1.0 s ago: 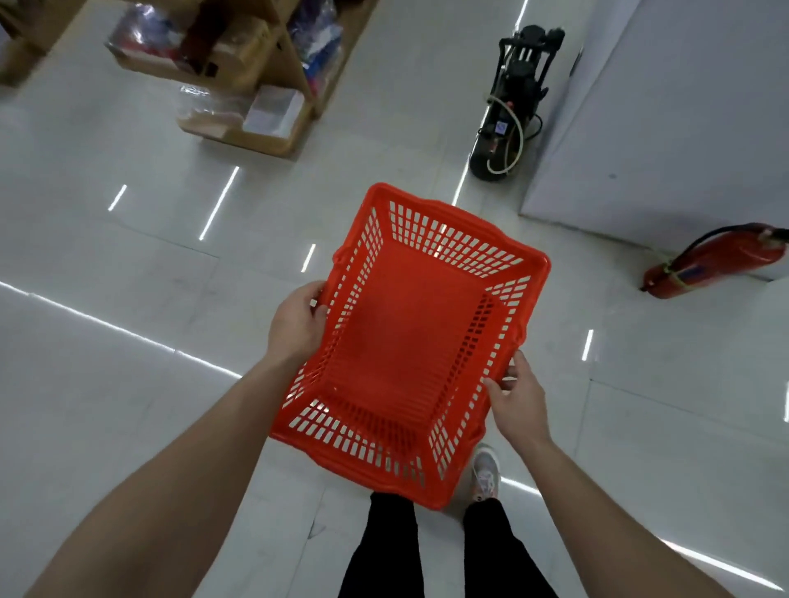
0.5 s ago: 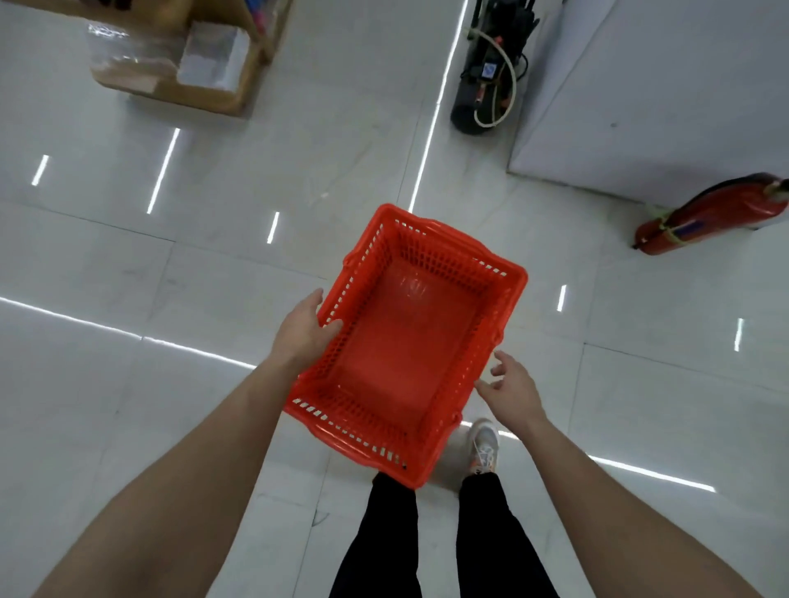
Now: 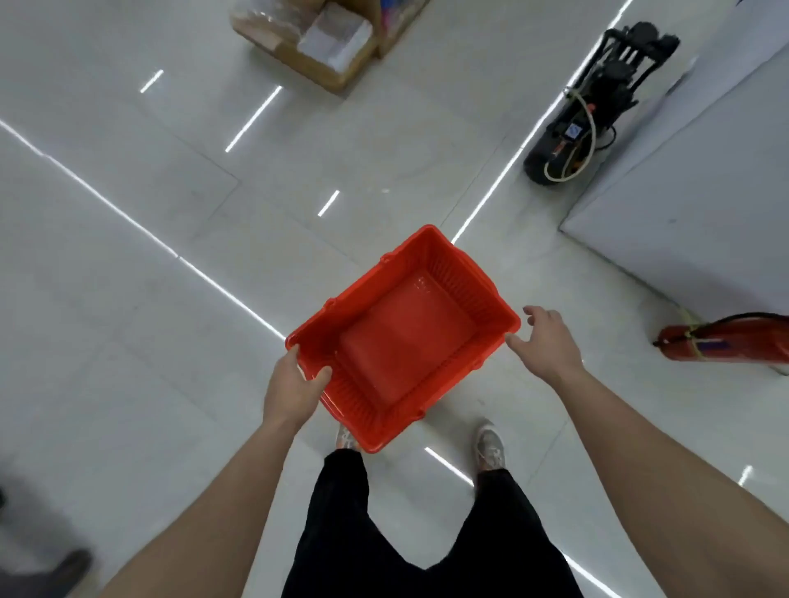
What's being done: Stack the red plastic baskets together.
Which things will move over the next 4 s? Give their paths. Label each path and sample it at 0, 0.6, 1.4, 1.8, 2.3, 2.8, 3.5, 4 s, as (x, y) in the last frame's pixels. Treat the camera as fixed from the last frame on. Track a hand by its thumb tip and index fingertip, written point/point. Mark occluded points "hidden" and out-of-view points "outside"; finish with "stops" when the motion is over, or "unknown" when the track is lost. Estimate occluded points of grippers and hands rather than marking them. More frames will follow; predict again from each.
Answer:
red plastic basket: (403, 337) (408, 335) (496, 304) (616, 289) (697, 271) (705, 264) (715, 268) (721, 273)
left hand: (331, 365)/(309, 345) (359, 425)/(334, 418) (401, 346)/(394, 319) (518, 291)/(518, 267) (597, 252)/(598, 230) (607, 240)/(603, 226) (620, 254)/(606, 234) (634, 252)/(622, 230)
right hand: (506, 334)/(526, 312) (491, 303)/(493, 286) (591, 342)/(586, 337) (701, 353)/(702, 344) (771, 347)/(768, 341) (772, 342)/(771, 335) (782, 351)/(785, 343) (788, 353)/outside

